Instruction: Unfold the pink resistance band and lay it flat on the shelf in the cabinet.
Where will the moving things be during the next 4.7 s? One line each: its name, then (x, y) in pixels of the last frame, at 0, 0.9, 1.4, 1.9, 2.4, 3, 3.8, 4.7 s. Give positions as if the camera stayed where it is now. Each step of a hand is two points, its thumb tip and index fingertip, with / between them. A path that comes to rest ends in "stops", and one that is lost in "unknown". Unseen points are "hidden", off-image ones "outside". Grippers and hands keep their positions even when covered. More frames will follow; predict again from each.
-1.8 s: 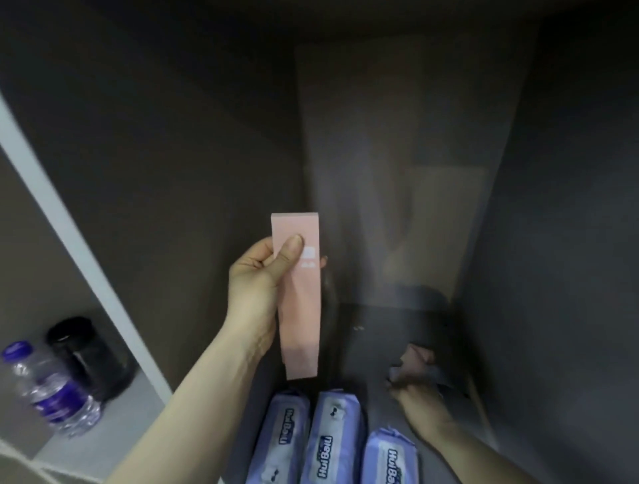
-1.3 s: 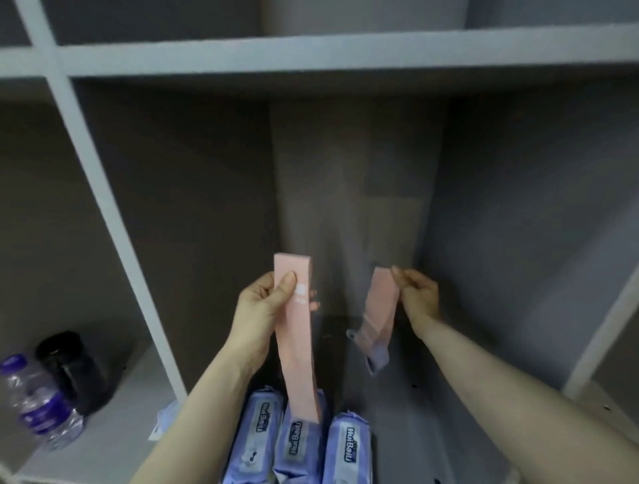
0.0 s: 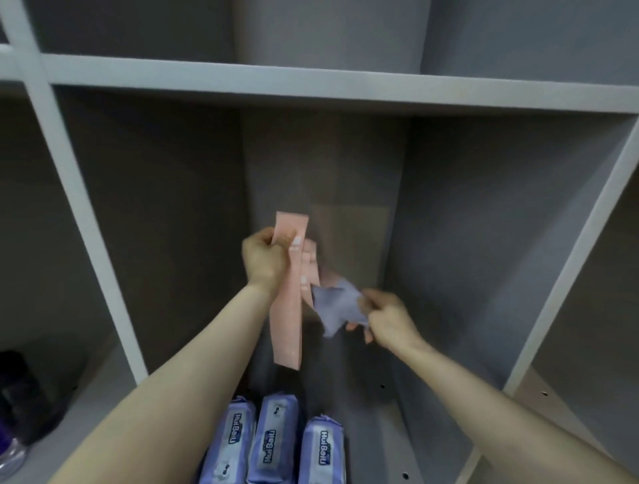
pink resistance band: (288, 292) (269, 303) (298, 307) (279, 328) (260, 334) (256, 306) (283, 321) (315, 310)
pink resistance band: (310, 274) (297, 284) (327, 291) (318, 292) (317, 249) (353, 258) hidden (307, 391)
blue resistance band: (337, 305) (341, 404) stops
left hand: (291, 230)/(294, 239) (273, 233)/(278, 237) (298, 235)/(303, 237) (285, 239)/(288, 241) (266, 238)/(266, 240) (262, 239)/(266, 243) (284, 231)/(271, 221) (316, 247)/(309, 235)
right hand: (361, 298)/(351, 303) (352, 329)/(356, 321) (320, 270)/(329, 258) (322, 236)/(324, 235) (346, 202)/(353, 198) (358, 181)/(364, 175) (308, 236)/(304, 224) (292, 189)/(297, 183)

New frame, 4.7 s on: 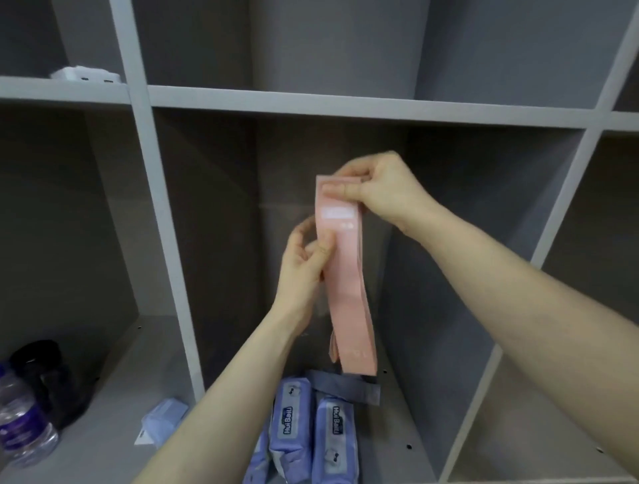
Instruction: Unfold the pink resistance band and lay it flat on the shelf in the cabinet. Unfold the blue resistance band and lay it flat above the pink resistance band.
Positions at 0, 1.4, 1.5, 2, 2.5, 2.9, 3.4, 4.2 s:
pink resistance band: (345, 276) (618, 399) (588, 406) (522, 448) stops
blue resistance band: (165, 420) (165, 420) (165, 420) (165, 420) (165, 420) (165, 420) (161, 429) (156, 443)
left hand: (339, 232)/(329, 224) (531, 373)/(529, 375) (511, 383)/(509, 385) (467, 441)/(464, 434) (480, 440)/(452, 424) (535, 421)/(518, 406) outside/(275, 465) (38, 457)/(23, 439)
right hand: (321, 186)/(323, 181) outside outside (590, 447)/(587, 444) (583, 446)/(582, 434) (572, 420)/(566, 387) (407, 456)/(394, 416) (138, 445)/(137, 425)

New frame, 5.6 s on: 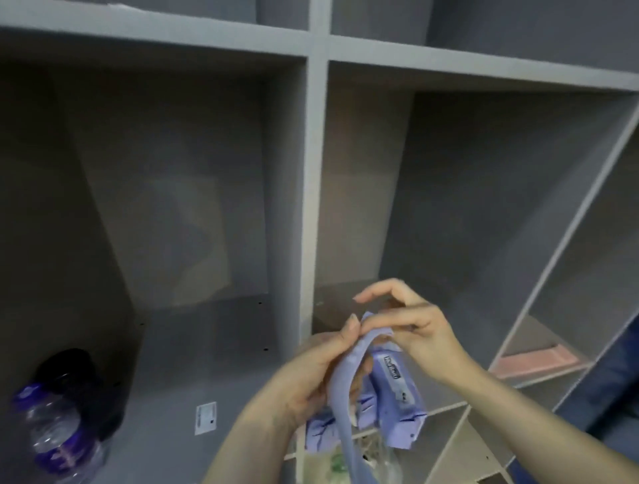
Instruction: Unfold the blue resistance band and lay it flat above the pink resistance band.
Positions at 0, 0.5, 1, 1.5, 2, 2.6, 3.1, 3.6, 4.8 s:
blue resistance band: (384, 339) (384, 339) (369, 332) (416, 253) hidden hidden (473, 287) hidden hidden
blue resistance band: (341, 394) (392, 280) (373, 297) (420, 291) (432, 289) (433, 280) (464, 262) (496, 280) (542, 263)
left hand: (362, 320)/(388, 339) (374, 241)/(382, 242) (356, 258)/(364, 264) (402, 225)/(404, 231) (427, 216)/(419, 221) (438, 213)/(425, 217) (463, 223)/(455, 224) (511, 255)/(520, 239) (483, 294)/(475, 299)
right hand: (368, 328)/(356, 328) (403, 319)/(402, 314) (389, 316)/(393, 314) (409, 206)/(416, 203) (432, 219)/(416, 220) (438, 206)/(423, 212) (456, 186)/(452, 188) (481, 176)/(476, 182) (624, 205)/(618, 210)

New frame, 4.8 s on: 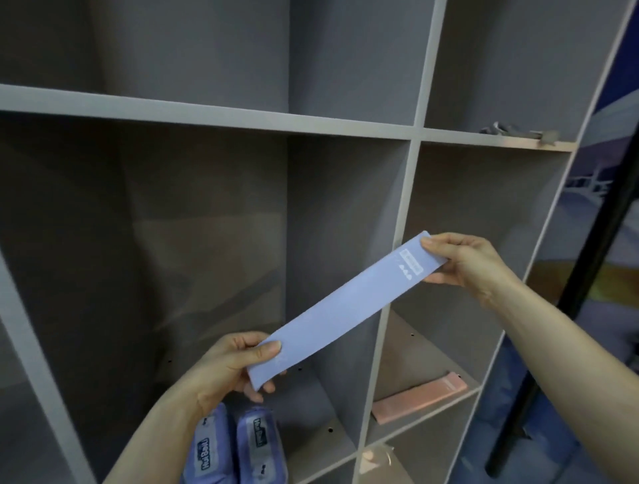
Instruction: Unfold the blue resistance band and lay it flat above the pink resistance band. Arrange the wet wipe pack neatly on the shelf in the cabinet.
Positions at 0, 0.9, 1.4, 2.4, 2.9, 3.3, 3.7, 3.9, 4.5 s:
blue resistance band: (346, 307) (504, 306) (448, 341) (401, 377) (402, 378) (403, 377) (412, 371) stops
left hand: (285, 348)/(289, 353) (432, 308)/(428, 313) (392, 334)/(389, 339) (357, 381)/(354, 390) (358, 382)/(353, 389) (361, 381)/(355, 388) (377, 370)/(351, 367) (393, 354)/(375, 353) (422, 391)/(372, 376)
right hand: (421, 242)/(418, 247) (554, 281)/(550, 285) (486, 322)/(481, 322) (437, 356)/(439, 360) (437, 358)/(438, 360) (442, 362)/(438, 360) (435, 351)/(427, 331) (437, 340)/(429, 321) (434, 390)/(420, 364)

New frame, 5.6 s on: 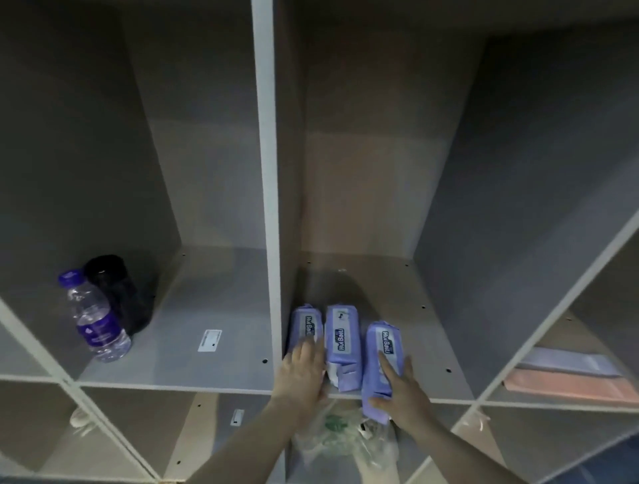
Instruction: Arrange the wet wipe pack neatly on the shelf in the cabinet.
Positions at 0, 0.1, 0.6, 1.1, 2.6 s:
purple wet wipe pack: (382, 364) (382, 365) (378, 344) (378, 344) (375, 349)
left hand: (324, 389)/(318, 335) (322, 379)/(309, 328) (326, 369)/(323, 321) (336, 366)/(337, 371) (342, 380)/(340, 336)
right hand: (368, 394)/(386, 345) (373, 389)/(382, 344) (377, 363)/(373, 322) (378, 366)/(377, 325) (374, 373)/(365, 336)

